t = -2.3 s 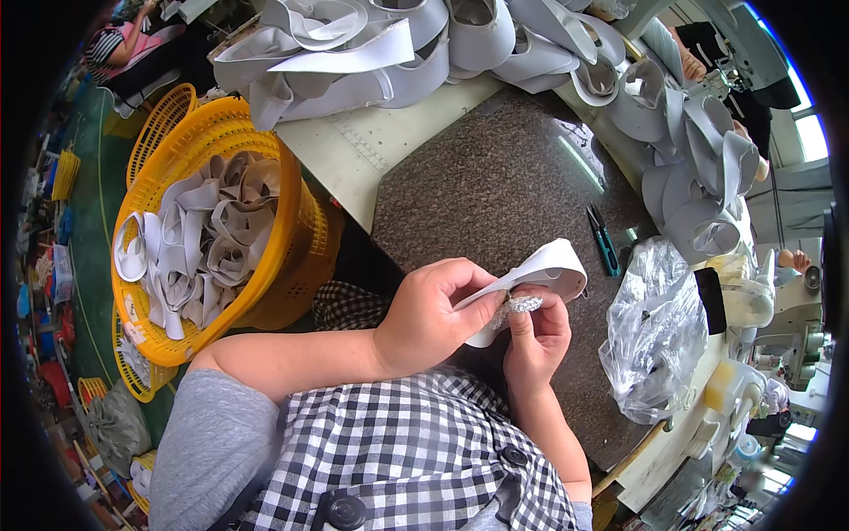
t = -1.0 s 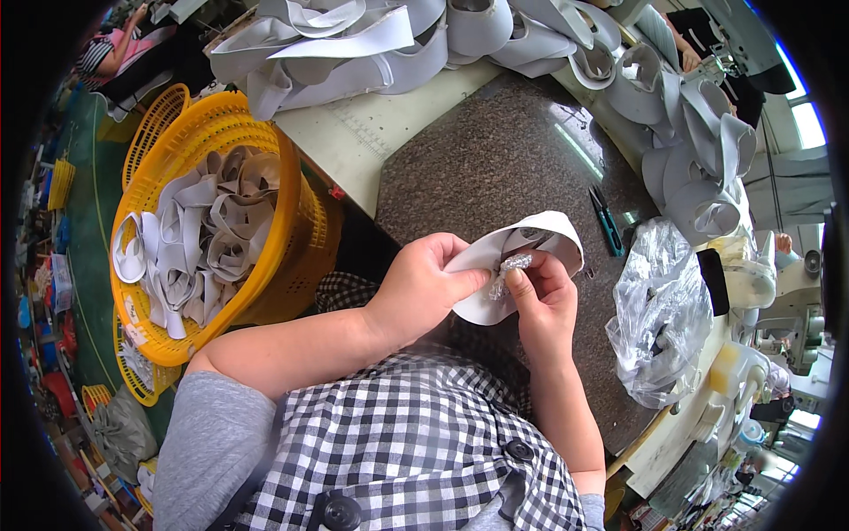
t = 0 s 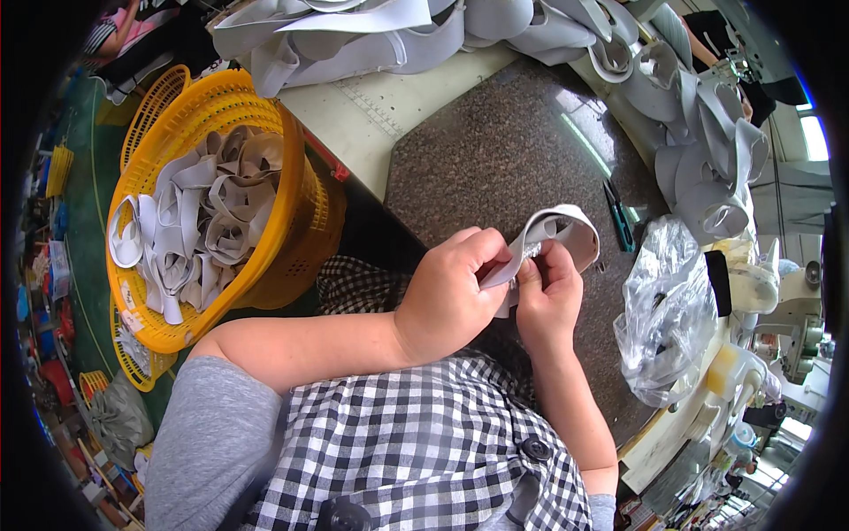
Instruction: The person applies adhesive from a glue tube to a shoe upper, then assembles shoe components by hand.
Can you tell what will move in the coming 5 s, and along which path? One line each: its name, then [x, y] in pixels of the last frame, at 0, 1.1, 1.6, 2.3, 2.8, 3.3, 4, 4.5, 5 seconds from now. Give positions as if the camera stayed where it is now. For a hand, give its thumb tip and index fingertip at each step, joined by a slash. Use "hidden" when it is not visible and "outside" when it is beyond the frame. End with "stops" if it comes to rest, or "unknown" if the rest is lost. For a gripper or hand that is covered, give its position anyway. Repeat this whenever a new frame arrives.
white shoe upper: [544, 246] [527, 247] [535, 247] [556, 237] [568, 201] [565, 212] [550, 201] [545, 199] [550, 206]
silver rhinestone bow: [528, 254] [512, 255] [508, 259] [527, 247] hidden hidden hidden hidden hidden
left hand: [506, 269]/[502, 263] [494, 266]/[493, 249] [490, 277]/[488, 245] [510, 281]/[522, 240] [516, 274]/[567, 235] [552, 228]/[540, 202] [533, 223]/[518, 190] [533, 221]/[518, 189] [530, 229]/[519, 195]
right hand: [515, 260]/[522, 249] [509, 258]/[514, 244] [503, 262]/[515, 257] [523, 249]/[533, 239] [609, 257]/[567, 207] [570, 246]/[567, 220] [546, 234]/[558, 217] [544, 241]/[552, 223] [537, 241]/[548, 227]

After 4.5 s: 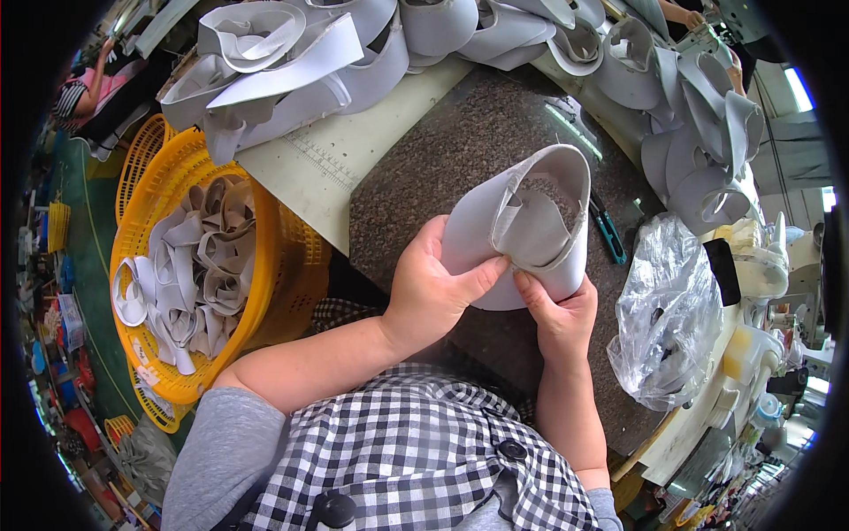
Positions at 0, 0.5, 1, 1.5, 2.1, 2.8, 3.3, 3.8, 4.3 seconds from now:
white shoe upper: [517, 230] [525, 234] [527, 234] [528, 235] [529, 251] [533, 291] [554, 292] [562, 303] [564, 313]
silver rhinestone bow: hidden hidden hidden hidden hidden [538, 326] [543, 317] [547, 324] [555, 349]
left hand: [503, 260]/[487, 223] [504, 266]/[490, 228] [502, 275]/[489, 231] [505, 276]/[495, 230] [496, 328]/[528, 267] [512, 306]/[517, 272] [514, 332]/[549, 265] [529, 337]/[570, 287] [524, 349]/[540, 295]
right hand: [520, 276]/[529, 252] [515, 273]/[527, 255] [520, 276]/[529, 256] [517, 274]/[528, 252] [540, 268]/[537, 243] [537, 321]/[547, 312] [547, 325]/[552, 296] [556, 327]/[561, 293] [531, 346]/[560, 339]

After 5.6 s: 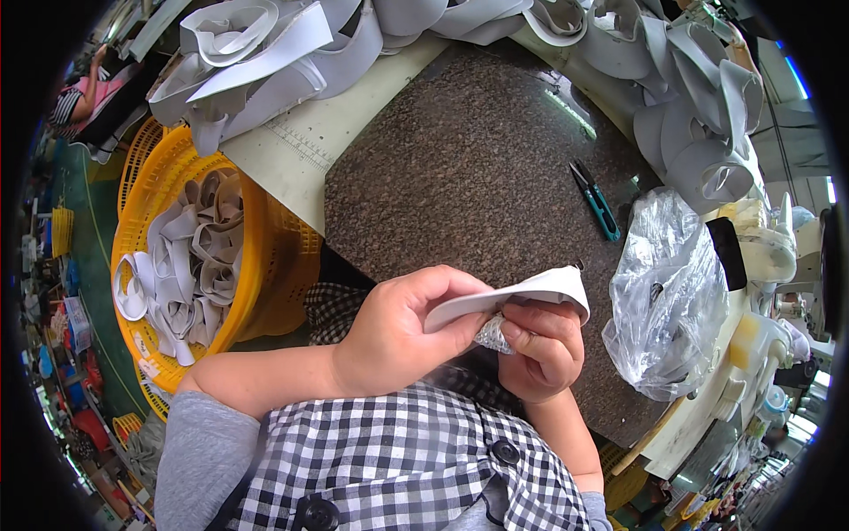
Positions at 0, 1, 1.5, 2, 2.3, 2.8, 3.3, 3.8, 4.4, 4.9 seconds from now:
white shoe upper: [520, 295] [511, 286] [529, 297] [556, 263] [526, 238] [556, 225] [548, 220] [542, 235] [535, 231] [514, 243]
silver rhinestone bow: [495, 335] [472, 318] hidden hidden hidden hidden hidden hidden hidden hidden
left hand: [480, 324]/[486, 304] [451, 317]/[458, 294] [469, 332]/[518, 302] [456, 330]/[480, 266] [484, 264]/[492, 220] [499, 260]/[505, 226] [503, 238]/[504, 214] [502, 268]/[503, 237] [494, 260]/[498, 229] [484, 280]/[482, 239]
right hand: [496, 328]/[506, 330] [483, 312]/[485, 316] [519, 334]/[537, 272] [566, 272]/[561, 221] [524, 276]/[534, 227] [527, 267]/[537, 233] [523, 256]/[533, 224] [514, 272]/[523, 238] [518, 258]/[523, 225] [493, 270]/[505, 235]

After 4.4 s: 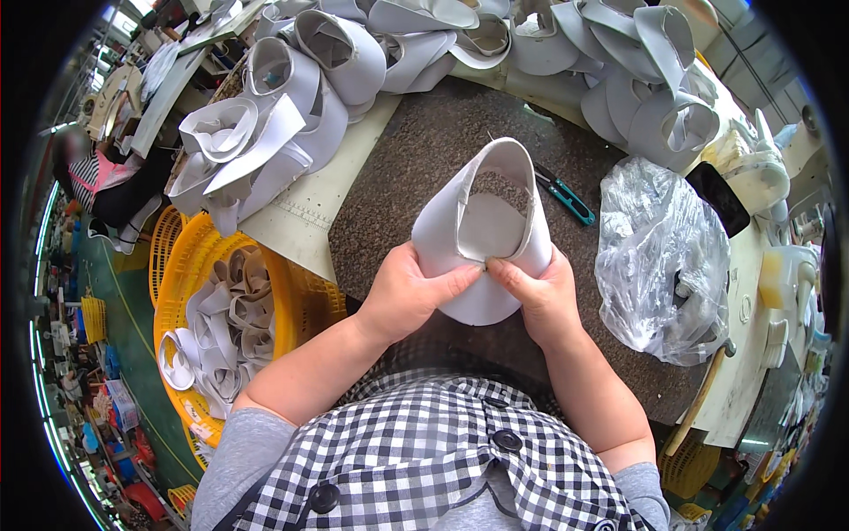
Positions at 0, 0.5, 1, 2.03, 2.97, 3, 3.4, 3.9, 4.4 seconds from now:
white shoe upper: [483, 232] [462, 242] [468, 244] [497, 239] [516, 108] [520, 80] outside [591, 30] [578, 30]
wooden-handled hammer: [699, 393] [699, 393] [699, 393] [576, 297] [625, 355] stops
left hand: [473, 269]/[475, 244] [467, 288]/[459, 255] [465, 293]/[445, 240] [469, 270]/[483, 253] [500, 165]/[518, 132] [504, 135]/[523, 104] [568, 10]/outside [603, 32]/[598, 20] [669, 272]/[685, 268]
right hand: [493, 263]/[497, 234] [474, 278]/[481, 247] [652, 330]/[667, 297] [553, 327]/[563, 312] [559, 295]/[566, 272] [558, 285]/[566, 263] [550, 261]/[559, 256] [549, 273]/[555, 268] [597, 348]/[601, 341]

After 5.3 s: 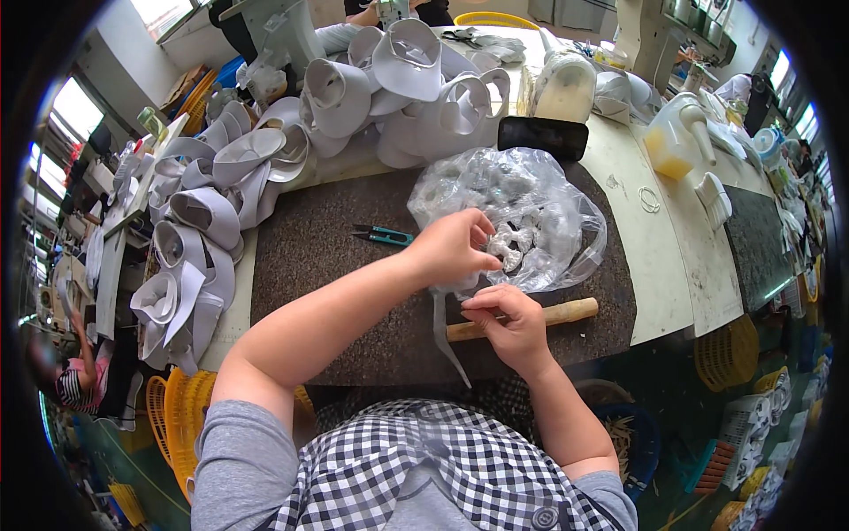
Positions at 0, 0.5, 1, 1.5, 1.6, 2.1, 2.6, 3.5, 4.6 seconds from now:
silver rhinestone bow: hidden [502, 275] [427, 311] [417, 313] [421, 317] [421, 334] [424, 337] [422, 329] [416, 324]
small metal clip: [464, 301] [509, 292] [439, 310] hidden hidden hidden hidden hidden hidden
left hand: [497, 255]/[485, 232] [501, 269]/[493, 258] [429, 306]/[427, 295] [411, 311]/[413, 300] [414, 315]/[416, 302] [420, 318]/[428, 312] [417, 318]/[425, 315] [411, 309]/[422, 314] [398, 317]/[401, 309]
right hand: [470, 313]/[469, 306] [509, 302]/[516, 290] [445, 321]/[450, 310] [432, 332]/[438, 321] [434, 330]/[440, 321] [436, 343]/[429, 331] [433, 342]/[430, 329] [436, 329]/[432, 327] [441, 303]/[433, 298]

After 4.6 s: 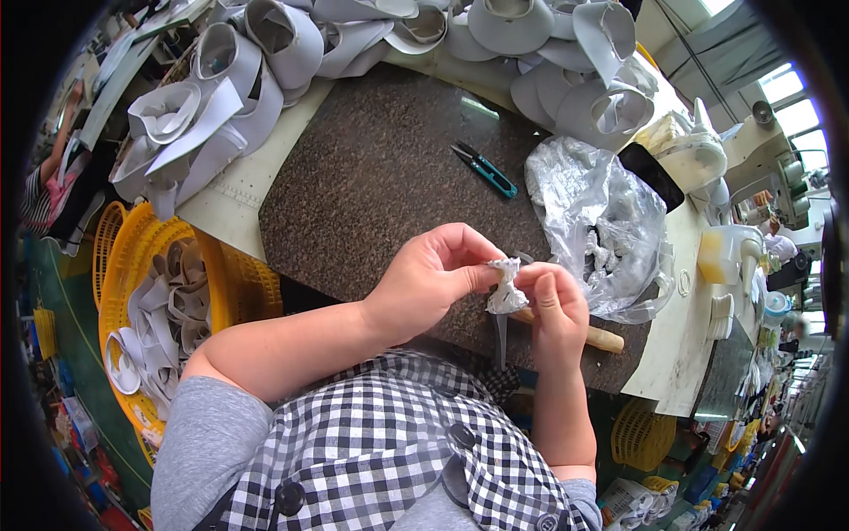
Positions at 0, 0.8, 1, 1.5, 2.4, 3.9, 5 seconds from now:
silver rhinestone bow: [505, 285] [485, 280] [480, 279] [473, 263] [475, 253] [438, 273] [418, 303]
white shoe upper: [365, 8] [365, 8] [365, 8] [365, 8] [365, 8] [402, 195] [436, 231]
left hand: [499, 271]/[499, 262] [458, 291]/[464, 282] [454, 285]/[463, 278] [453, 272]/[460, 254] [426, 64]/[434, 45] [352, 253]/[379, 191] [396, 247]/[406, 229]
right hand: [544, 279]/[529, 266] [499, 279]/[475, 272] [484, 280]/[469, 269] [482, 261]/[459, 255] [483, 252]/[466, 245] [428, 280]/[426, 247] [410, 315]/[412, 291]

